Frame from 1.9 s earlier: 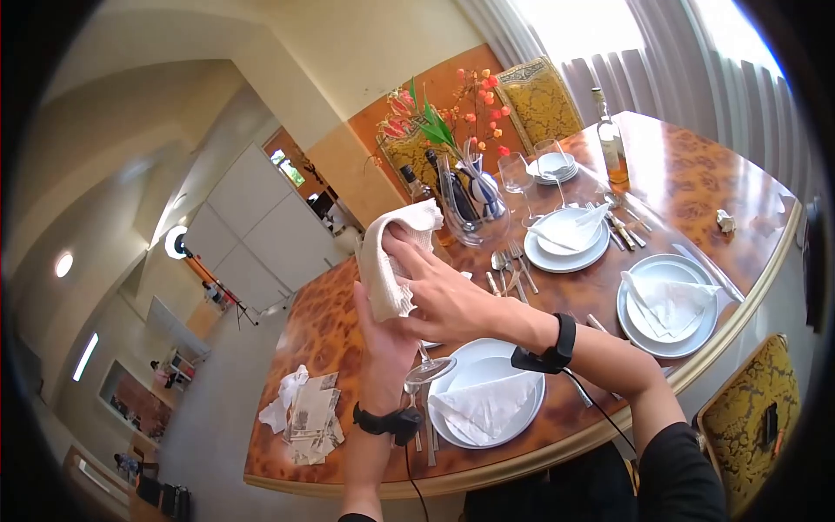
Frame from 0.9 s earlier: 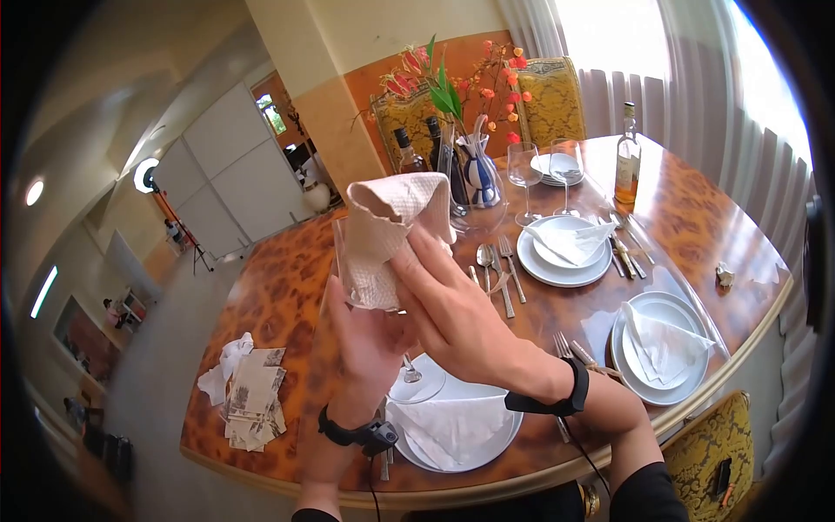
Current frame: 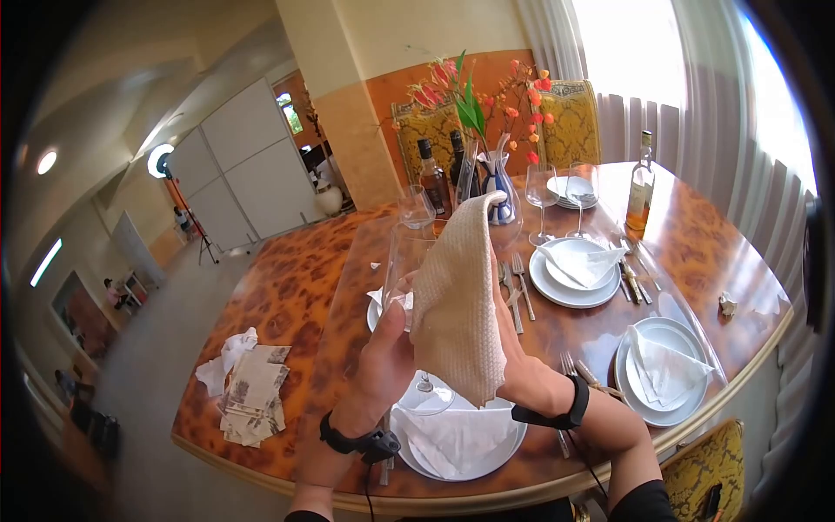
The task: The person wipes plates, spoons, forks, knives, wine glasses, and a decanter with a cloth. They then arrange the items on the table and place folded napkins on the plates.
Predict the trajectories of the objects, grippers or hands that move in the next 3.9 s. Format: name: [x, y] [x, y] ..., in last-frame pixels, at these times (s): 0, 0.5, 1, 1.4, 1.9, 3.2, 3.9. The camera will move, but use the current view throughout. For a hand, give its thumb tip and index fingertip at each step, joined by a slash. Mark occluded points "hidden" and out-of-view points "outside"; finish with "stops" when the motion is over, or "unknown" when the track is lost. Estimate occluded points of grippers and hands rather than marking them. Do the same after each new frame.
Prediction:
clear wine glass: [415, 300] [388, 301] [410, 314] [413, 313] [427, 298] [404, 335] [408, 338]
beige cloth: [459, 300] [398, 320] [474, 301] [477, 307] [477, 288] [445, 349] [459, 347]
left hand: [382, 293]/[422, 273] [374, 299]/[385, 279] [355, 277]/[412, 271] [385, 287]/[403, 275] [414, 301]/[395, 247] [389, 282]/[415, 303] [408, 314]/[424, 303]
right hand: [422, 341]/[437, 257] [411, 352]/[375, 310] [429, 348]/[428, 305] [444, 346]/[439, 317] [469, 312]/[460, 307] [444, 368]/[434, 352] [456, 382]/[449, 362]

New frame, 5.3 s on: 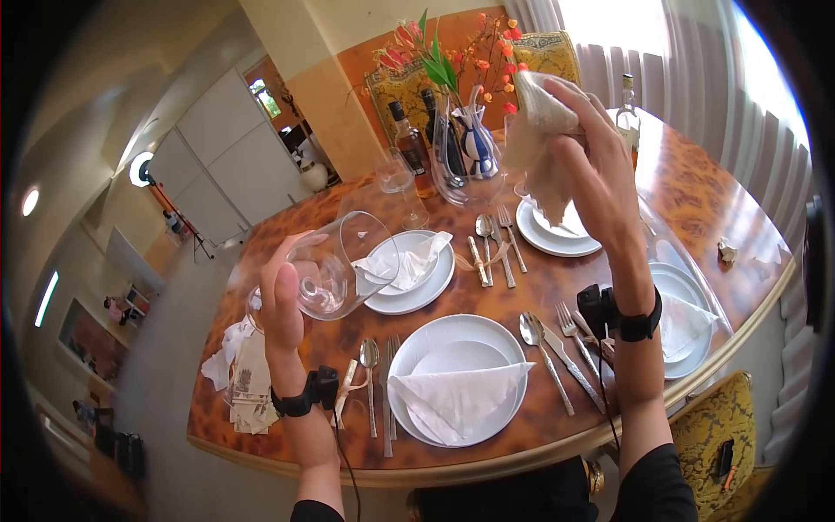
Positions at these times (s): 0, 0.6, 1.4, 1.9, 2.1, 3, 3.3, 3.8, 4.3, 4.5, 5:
clear wine glass: [329, 274] [344, 287] [369, 281] [368, 273] [369, 304] [377, 269] [368, 301] [372, 279] [386, 267] [379, 253] [356, 254]
beige cloth: [545, 137] [399, 236] [396, 301] [403, 281] [388, 321] [410, 266] [392, 317] [407, 275] [481, 174] [478, 162] [407, 257]
left hand: [284, 263]/[315, 236] [291, 256]/[341, 251] [414, 324]/[341, 223] [419, 317]/[343, 225] [350, 282]/[358, 245] [414, 303]/[359, 218] [348, 276]/[371, 246] [413, 298]/[360, 220] [327, 238]/[388, 240] [315, 244]/[396, 235] [302, 263]/[373, 230]
right hand: [559, 136]/[546, 106] [410, 288]/[410, 269] [409, 325]/[402, 301] [400, 299]/[408, 289] [407, 346]/[399, 324] [403, 267]/[397, 264] [410, 350]/[404, 325] [412, 318]/[415, 290] [503, 151]/[480, 157] [475, 175]/[469, 159] [393, 289]/[391, 269]

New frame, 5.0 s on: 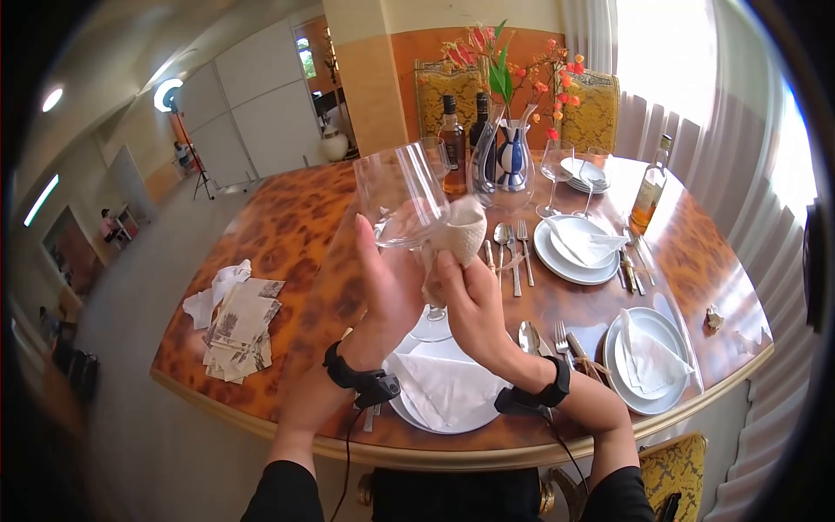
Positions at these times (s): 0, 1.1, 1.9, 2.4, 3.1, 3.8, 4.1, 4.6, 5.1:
clear wine glass: [408, 222] [418, 225] [402, 215] [368, 264] [395, 248] [397, 256] [423, 291] [393, 273] [378, 282]
beige cloth: [457, 238] [461, 243] [442, 228] [392, 340] [438, 301] [467, 301] [463, 336] [446, 328] [453, 346]
left hand: [356, 215]/[428, 204] [426, 221]/[402, 187] [416, 219]/[380, 180] [292, 214]/[398, 179] [350, 205]/[351, 171] [353, 255]/[323, 182] [442, 351]/[404, 218] [376, 320]/[354, 179] [350, 336]/[335, 183]
right hand: [438, 263]/[437, 245] [451, 254]/[434, 242] [434, 285]/[434, 232] [408, 329]/[395, 333] [459, 328]/[451, 307] [500, 269]/[469, 265] [466, 294]/[451, 298] [459, 291]/[444, 293] [446, 304]/[436, 302]

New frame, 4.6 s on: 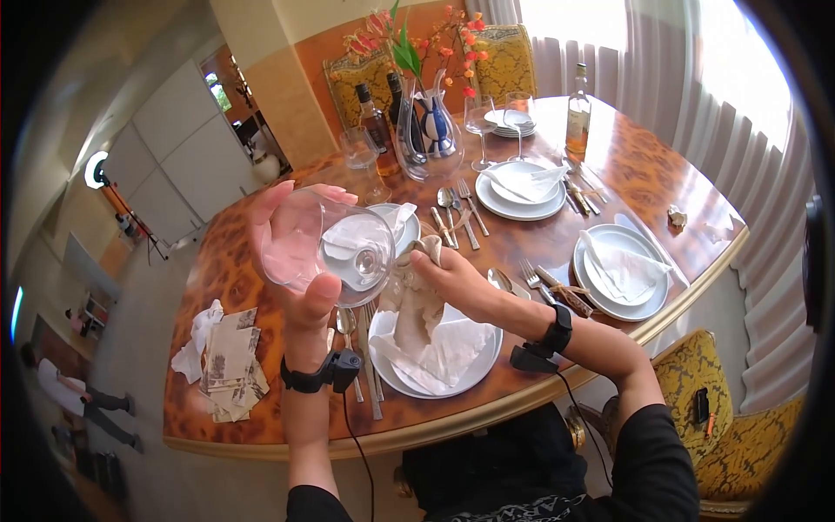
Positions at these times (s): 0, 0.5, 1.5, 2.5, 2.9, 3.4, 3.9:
clear wine glass: [346, 252] [334, 263] [301, 296] [373, 265] [411, 283] [479, 285] [601, 210]
beige cloth: [415, 294] [426, 307] [497, 308] [455, 318] [462, 347] [522, 321] [630, 269]
left hand: [335, 284]/[284, 174] [315, 304]/[269, 181] [213, 303]/[236, 194] [399, 259]/[356, 191] [442, 284]/[393, 207] [473, 280]/[453, 208] [379, 189]/[388, 222]
right hand: [415, 255]/[402, 262] [407, 270]/[397, 273] [485, 254]/[475, 266] [389, 322]/[414, 224] [410, 332]/[415, 259] [498, 312]/[488, 257] [644, 198]/[607, 188]

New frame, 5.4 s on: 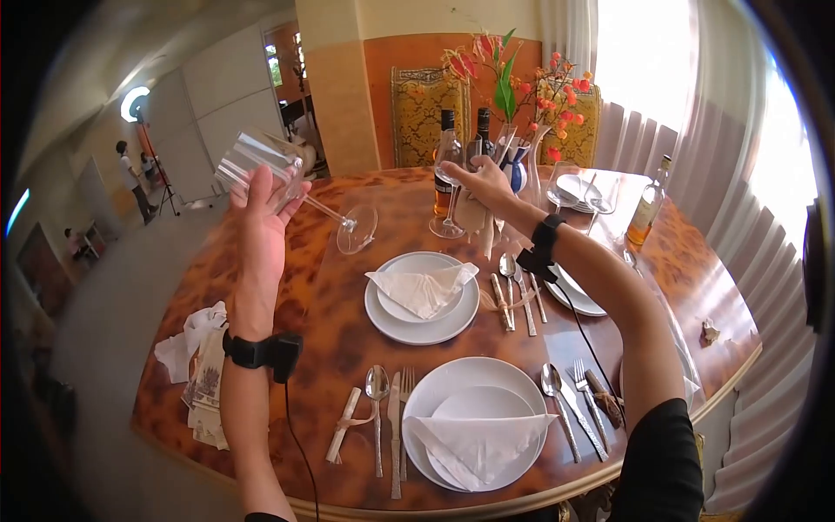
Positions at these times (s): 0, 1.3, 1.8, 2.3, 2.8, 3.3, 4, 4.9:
clear wine glass: [449, 189] [485, 205] stops
beige cloth: [478, 211] [526, 192] [567, 259] [584, 281] [592, 302] [588, 323] [563, 324] [533, 298]
clear wine glass: [287, 183] [447, 294] [509, 313] [546, 327] [568, 345] [532, 341] [521, 350] [535, 369]
left hand: [258, 170]/[263, 160] [391, 250]/[406, 235] [448, 261]/[488, 240] [475, 274]/[519, 271] [557, 351]/[518, 275] [532, 344]/[490, 262] [510, 352]/[485, 269] [454, 392]/[505, 255]
right hand: [449, 167]/[477, 164] [583, 159]/[565, 144] [557, 307]/[579, 223] [585, 309]/[578, 249] [598, 294]/[576, 263] [563, 351]/[564, 264] [521, 396]/[566, 312] [549, 312]/[556, 280]

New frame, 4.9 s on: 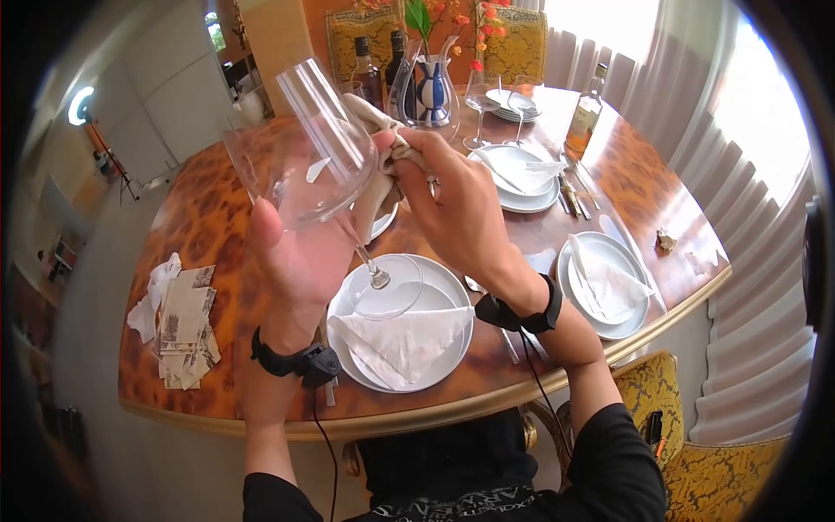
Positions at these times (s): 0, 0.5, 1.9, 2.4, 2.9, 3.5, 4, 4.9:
beige cloth: [381, 157] [336, 162] [290, 184] [297, 186] [298, 191] [295, 196] [285, 193] [255, 198]
clear wine glass: [320, 183] [274, 176] [254, 211] [255, 209] [260, 216] [278, 246] [275, 248] [261, 257]
silver fork: [527, 301] [527, 301] [527, 301] [527, 301] [527, 305] [521, 299] [510, 293] [487, 288]
left hand: [241, 201]/[338, 118] [182, 185]/[275, 122] [159, 185]/[240, 133] [167, 185]/[246, 135] [169, 199]/[253, 139] [178, 203]/[244, 154] [185, 217]/[238, 172] [190, 211]/[233, 170]
right hand: [401, 169]/[403, 138] [492, 168]/[480, 145] [512, 313]/[527, 313] [503, 302]/[519, 305] [524, 300]/[540, 300] [525, 310]/[538, 307] [503, 311]/[518, 309] [477, 322]/[480, 301]

